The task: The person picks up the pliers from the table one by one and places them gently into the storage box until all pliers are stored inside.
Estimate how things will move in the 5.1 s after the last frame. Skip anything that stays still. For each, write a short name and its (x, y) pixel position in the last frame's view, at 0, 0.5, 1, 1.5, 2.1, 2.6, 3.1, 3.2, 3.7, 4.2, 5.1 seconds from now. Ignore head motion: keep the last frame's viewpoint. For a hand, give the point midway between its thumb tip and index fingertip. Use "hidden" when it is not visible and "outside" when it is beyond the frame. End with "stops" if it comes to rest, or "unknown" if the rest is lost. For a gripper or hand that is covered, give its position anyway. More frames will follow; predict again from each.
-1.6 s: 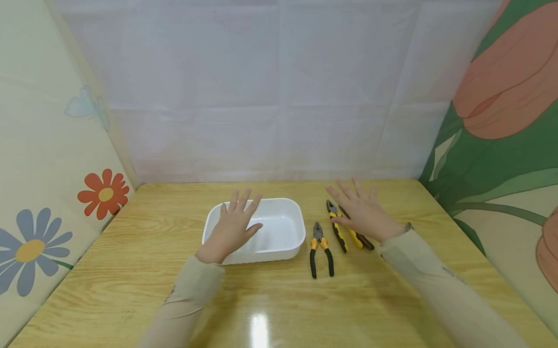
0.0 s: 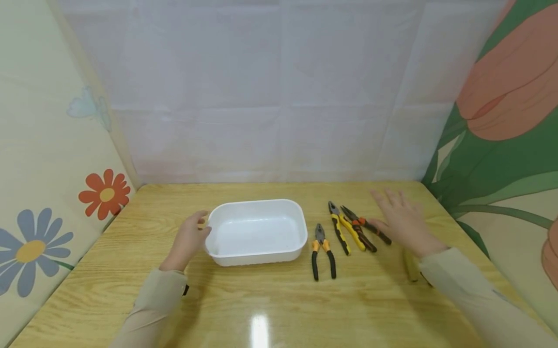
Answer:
green and yellow pliers: (413, 267) (413, 267) (413, 267) (413, 267) (413, 267) (413, 267) (411, 248) (411, 248) (411, 243) (412, 240) (397, 219)
left hand: (210, 222) (211, 228) (213, 229) (215, 231) stops
right hand: (377, 207) (392, 210) (404, 216) (418, 226) (415, 236) (410, 247) (408, 251) (408, 250) (414, 246) (417, 238) (397, 222)

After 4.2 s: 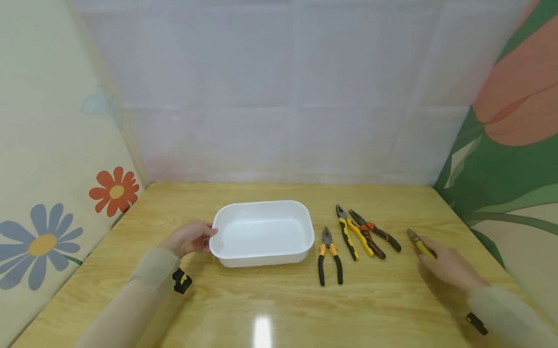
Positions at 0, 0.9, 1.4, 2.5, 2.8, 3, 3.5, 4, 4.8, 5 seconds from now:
green and yellow pliers: (425, 249) (410, 228) (376, 220) (340, 213) (326, 214) (318, 215) (304, 214) (300, 217) (287, 213) (285, 211)
right hand: (428, 245) (407, 228) (376, 228) (344, 225) (331, 227) (323, 228) (307, 226) (302, 231) (288, 227) (284, 225)

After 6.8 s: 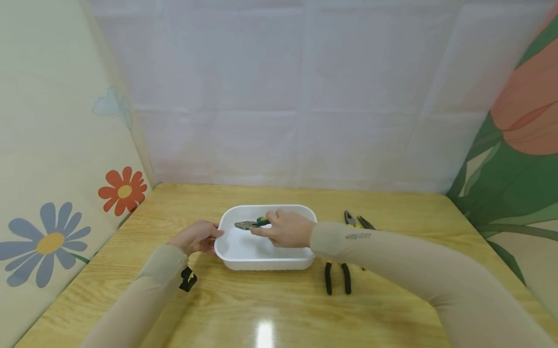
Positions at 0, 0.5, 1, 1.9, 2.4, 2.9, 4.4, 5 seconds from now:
green and yellow pliers: (262, 222) (259, 230) (260, 233) (265, 245) stops
right hand: (263, 236) (260, 244) (260, 246) (272, 251) (285, 244) (298, 238) (340, 219) (354, 220)

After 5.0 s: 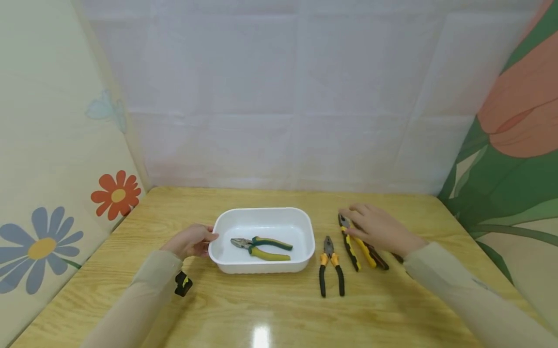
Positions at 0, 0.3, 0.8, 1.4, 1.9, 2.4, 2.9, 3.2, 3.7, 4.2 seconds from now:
red and black needle-nose pliers: (378, 257) (378, 257) (378, 257) (378, 257) (378, 257) (372, 241) stops
right hand: (347, 221) (352, 221) (364, 224) (374, 231) (375, 241) (374, 249) (377, 256) (378, 255) (375, 251) (373, 245)

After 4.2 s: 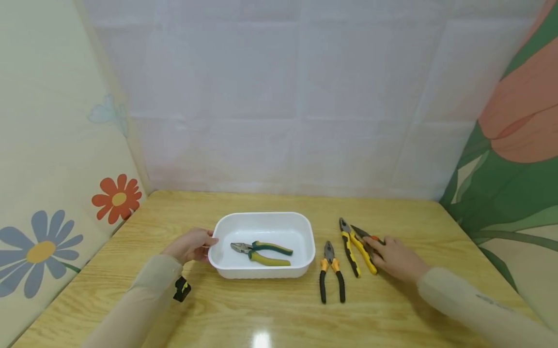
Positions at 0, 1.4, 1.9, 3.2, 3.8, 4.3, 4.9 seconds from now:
red and black needle-nose pliers: (373, 244) (380, 229) (369, 228) (334, 217) (316, 217) (298, 215) (281, 214)
right hand: (375, 250) (378, 237) (368, 236) (335, 230) (317, 230) (302, 229) (286, 228)

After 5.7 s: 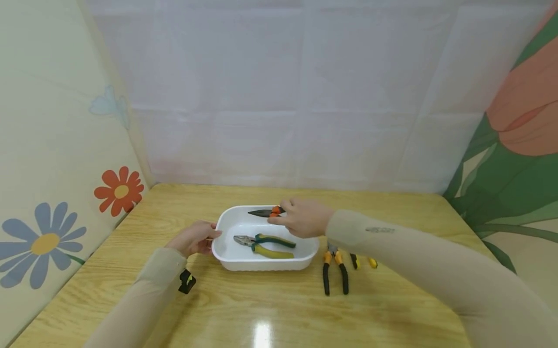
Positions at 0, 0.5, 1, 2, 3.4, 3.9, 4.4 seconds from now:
red and black needle-nose pliers: (276, 212) (271, 215) (266, 216) (260, 221) (266, 228) stops
right hand: (281, 225) (274, 227) (268, 228) (262, 233) (277, 231) (290, 224) (304, 221)

